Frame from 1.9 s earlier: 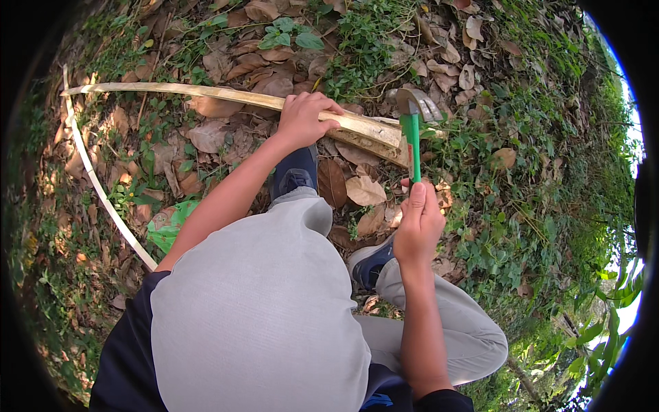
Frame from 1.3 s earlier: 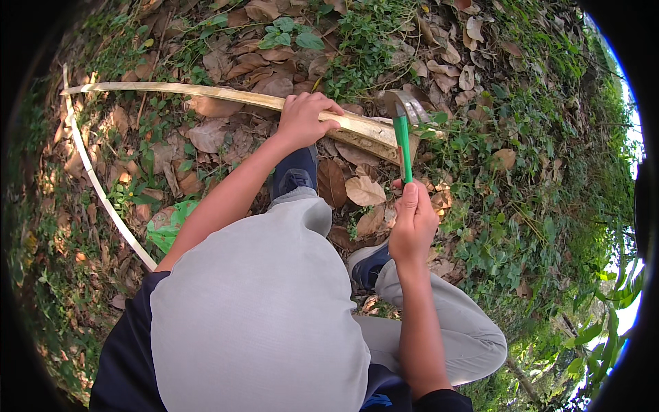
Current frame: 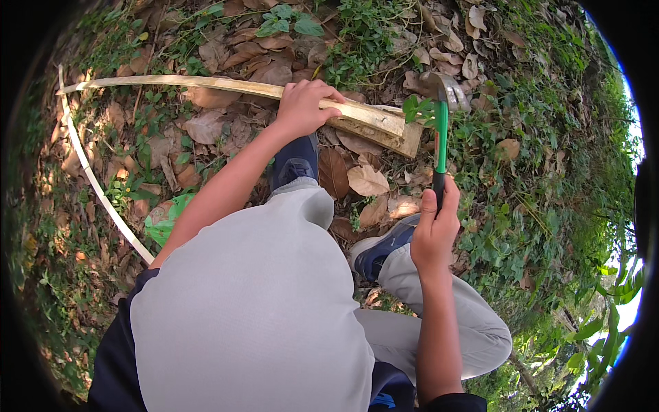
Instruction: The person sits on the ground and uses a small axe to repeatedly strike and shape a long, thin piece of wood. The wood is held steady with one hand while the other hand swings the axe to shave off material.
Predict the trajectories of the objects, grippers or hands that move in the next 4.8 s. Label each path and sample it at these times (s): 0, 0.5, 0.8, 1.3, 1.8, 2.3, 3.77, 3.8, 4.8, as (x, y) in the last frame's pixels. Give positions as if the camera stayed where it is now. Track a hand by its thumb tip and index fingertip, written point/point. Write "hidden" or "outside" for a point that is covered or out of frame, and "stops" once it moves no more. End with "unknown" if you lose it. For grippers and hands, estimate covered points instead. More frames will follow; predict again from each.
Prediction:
claw hammer with green and black handle: (442, 139) (446, 154) (420, 162) (425, 148) (424, 141) (421, 140) (403, 150) stops
right hand: (426, 192)/(435, 178) (448, 210)/(450, 192) (434, 208)/(436, 194) (430, 191)/(430, 189) (428, 186)/(436, 177) (424, 186)/(433, 173) (406, 181)/(410, 191) (405, 181)/(409, 192) (406, 187)/(412, 195)

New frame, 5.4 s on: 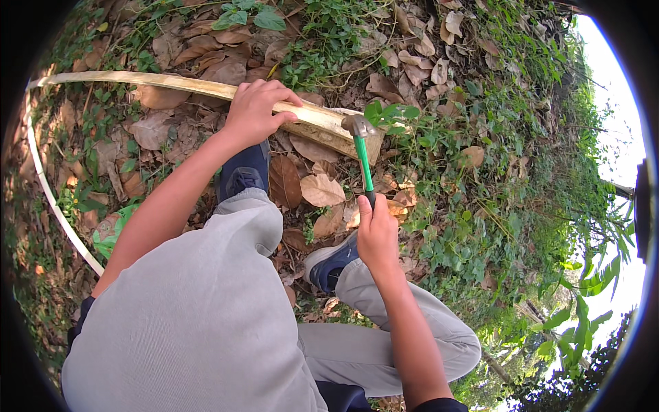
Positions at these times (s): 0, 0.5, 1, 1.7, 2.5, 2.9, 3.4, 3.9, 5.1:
claw hammer with green and black handle: (364, 161) (364, 159) (400, 154) (363, 161) (385, 142) (358, 160) (362, 158) (400, 151) (419, 157)
right hand: (364, 196)/(368, 207) (369, 194)/(374, 202) (378, 195)/(381, 196) (365, 194)/(368, 203) (379, 193)/(380, 203) (359, 196)/(365, 206) (367, 194)/(371, 202) (378, 190)/(381, 194) (386, 192)/(387, 196)

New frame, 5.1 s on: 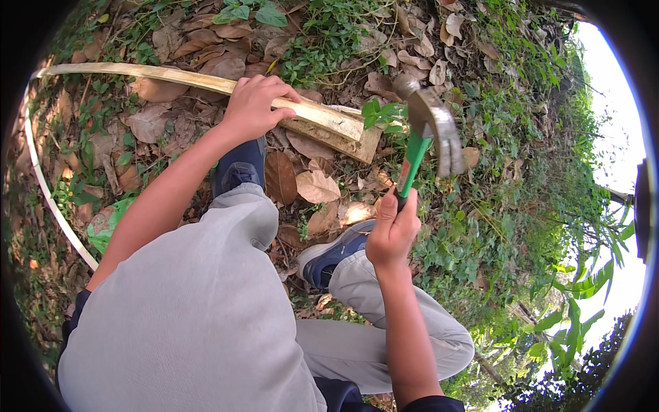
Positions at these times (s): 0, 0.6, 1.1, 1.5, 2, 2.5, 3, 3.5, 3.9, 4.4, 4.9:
claw hammer with green and black handle: (415, 157) (414, 149) (395, 137) (353, 159) (412, 163) (357, 146) (363, 157) (458, 168) (334, 167) (436, 154) (348, 156)
right hand: (381, 190)/(382, 194) (383, 187)/(388, 187) (379, 186)/(384, 188) (354, 194)/(360, 196) (377, 194)/(379, 192) (360, 189)/(360, 194) (364, 190)/(367, 200) (413, 200)/(399, 196) (342, 202)/(350, 207) (385, 187)/(387, 196) (351, 196)/(358, 205)

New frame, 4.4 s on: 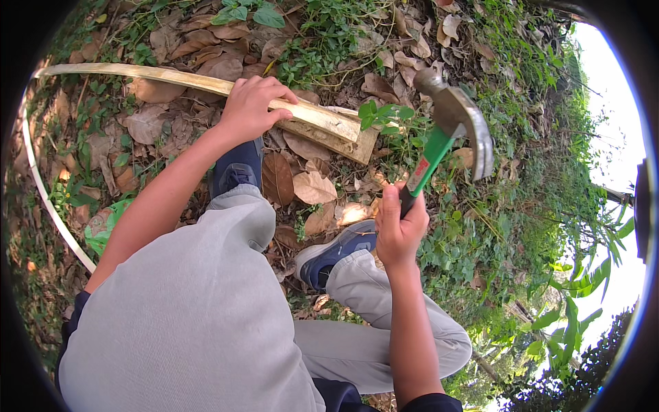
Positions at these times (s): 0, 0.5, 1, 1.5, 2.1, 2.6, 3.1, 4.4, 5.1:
claw hammer with green and black handle: (432, 154) (345, 157) (361, 155) (417, 139) (350, 157) (381, 159) (378, 141) (375, 158) (437, 157)
right hand: (382, 188)/(384, 197) (348, 197)/(355, 206) (358, 194)/(363, 204) (387, 188)/(387, 202) (352, 201)/(358, 206) (364, 195)/(368, 205) (366, 195)/(369, 203) (359, 198)/(361, 205) (392, 194)/(391, 201)

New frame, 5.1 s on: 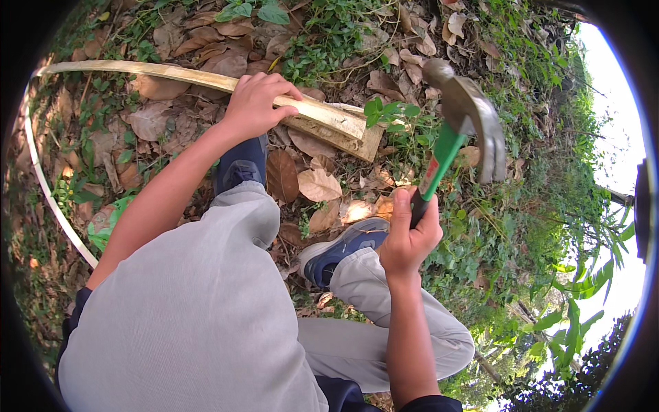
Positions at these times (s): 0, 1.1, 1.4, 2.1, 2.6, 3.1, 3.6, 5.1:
claw hammer with green and black handle: (443, 156) (370, 150) (342, 160) (345, 167) (431, 163) (332, 168) (358, 160) (461, 179)
right hand: (397, 192)/(396, 199) (362, 193)/(369, 197) (348, 200)/(357, 202) (344, 203)/(351, 207) (383, 190)/(387, 195) (334, 206)/(341, 210) (356, 197)/(361, 203) (388, 198)/(389, 201)

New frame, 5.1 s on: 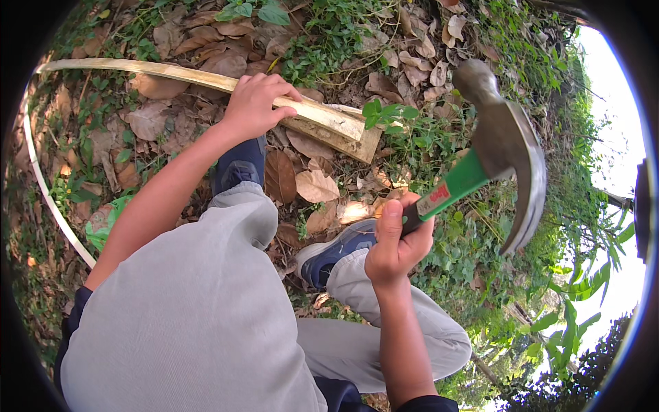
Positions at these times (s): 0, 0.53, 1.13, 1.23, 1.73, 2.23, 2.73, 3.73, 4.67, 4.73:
claw hammer with green and black handle: (458, 181) (322, 175) (356, 159) (348, 168) (456, 160) (350, 170) (423, 163) (388, 152) (348, 169) (338, 172)
right hand: (386, 200)/(386, 203) (322, 215)/(329, 220) (352, 197)/(357, 205) (343, 202)/(349, 210) (392, 199)/(387, 205) (345, 205)/(350, 213) (379, 191)/(377, 204) (363, 191)/(365, 199) (341, 202)/(345, 209) (334, 208)/(340, 215)

